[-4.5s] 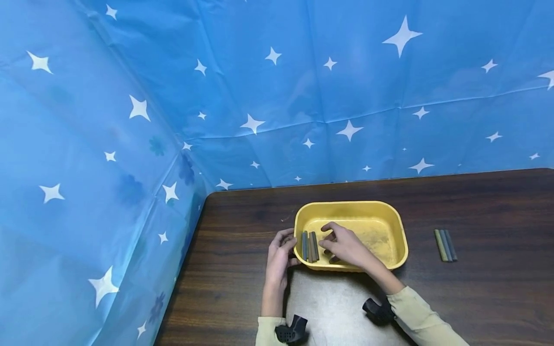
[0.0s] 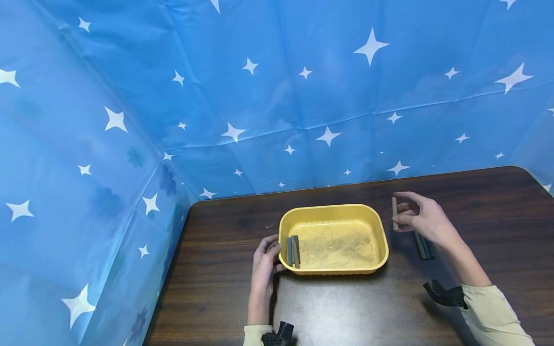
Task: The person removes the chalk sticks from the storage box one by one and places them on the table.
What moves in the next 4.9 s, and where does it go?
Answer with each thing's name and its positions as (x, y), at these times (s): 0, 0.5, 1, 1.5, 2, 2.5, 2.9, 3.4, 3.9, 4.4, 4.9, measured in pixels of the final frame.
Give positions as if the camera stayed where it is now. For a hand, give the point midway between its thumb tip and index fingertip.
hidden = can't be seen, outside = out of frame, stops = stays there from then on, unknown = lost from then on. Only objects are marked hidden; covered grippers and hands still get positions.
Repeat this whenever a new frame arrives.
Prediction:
brown chalk stick: (395, 213) (414, 215) (430, 223) (434, 237) (432, 241) stops
right hand: (378, 202) (398, 205) (415, 212) (417, 224) (418, 227) (421, 220) (408, 214) (383, 210) (352, 216) (323, 217) (306, 225)

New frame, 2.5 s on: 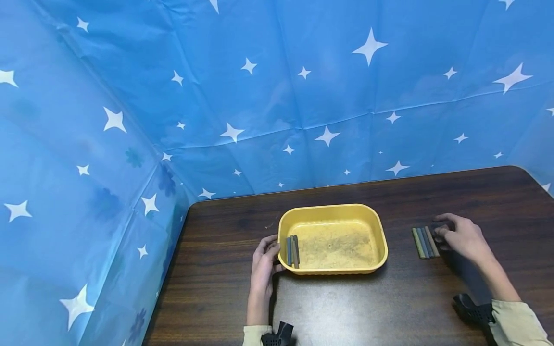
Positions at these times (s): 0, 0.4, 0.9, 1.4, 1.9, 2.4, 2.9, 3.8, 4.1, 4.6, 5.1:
right hand: (420, 220) (407, 214) (382, 210) (351, 216) (322, 217) (305, 225) (294, 233) (285, 240) stops

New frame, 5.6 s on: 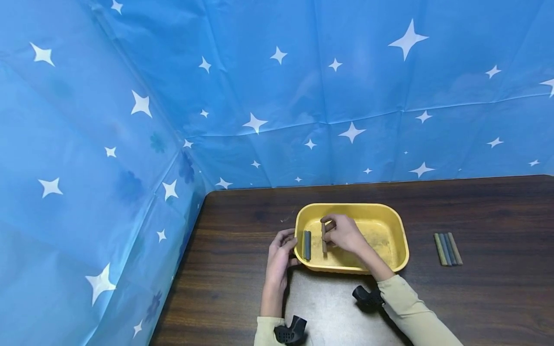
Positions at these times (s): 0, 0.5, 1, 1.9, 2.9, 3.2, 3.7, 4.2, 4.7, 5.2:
brown chalk stick: (324, 238) (342, 227) (362, 222) (390, 220) (415, 222) (422, 224) (434, 227) (449, 232) (461, 239) (464, 246)
right hand: (314, 226) (329, 215) (348, 209) (374, 207) (398, 206) (404, 209) (416, 213) (431, 218) (441, 225) (445, 231)

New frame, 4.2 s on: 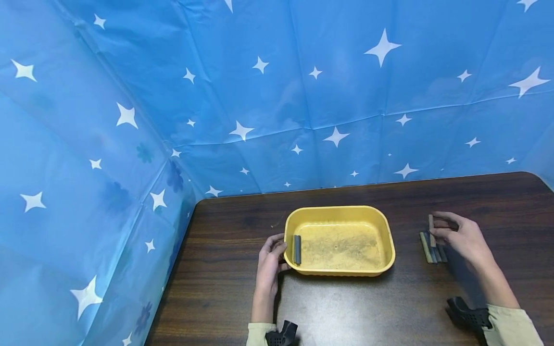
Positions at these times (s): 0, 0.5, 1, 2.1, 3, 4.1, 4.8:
brown chalk stick: (432, 231) (443, 237) (447, 243) (443, 246) stops
right hand: (415, 218) (425, 224) (430, 229) (432, 225) (394, 208) (338, 218) (309, 233)

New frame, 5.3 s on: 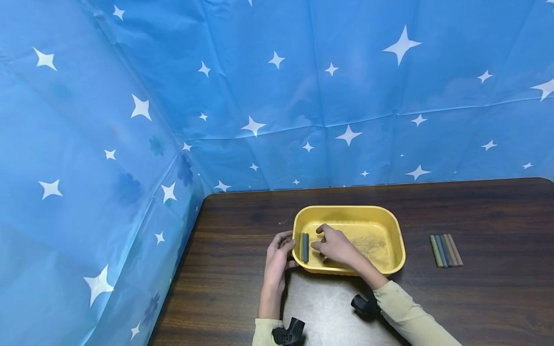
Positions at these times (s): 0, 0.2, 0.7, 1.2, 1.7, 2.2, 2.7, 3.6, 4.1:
dark gray chalk stick: (306, 248) (306, 248) (306, 248) (307, 250) (306, 249) (306, 248) (316, 243) (341, 229) (359, 225)
right hand: (305, 234) (303, 234) (302, 235) (299, 240) (301, 239) (301, 239) (308, 230) (329, 216) (346, 211)

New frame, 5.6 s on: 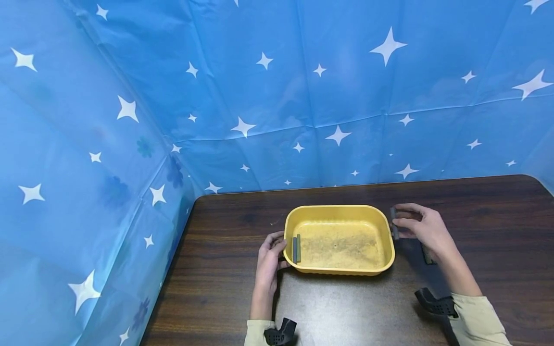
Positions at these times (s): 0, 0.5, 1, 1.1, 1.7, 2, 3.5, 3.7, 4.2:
dark gray chalk stick: (395, 224) (410, 226) (425, 229) (428, 230) (440, 235) (444, 237) (447, 245) stops
right hand: (379, 208) (393, 210) (407, 214) (410, 215) (422, 220) (426, 222) (433, 229) (434, 228) (435, 216)

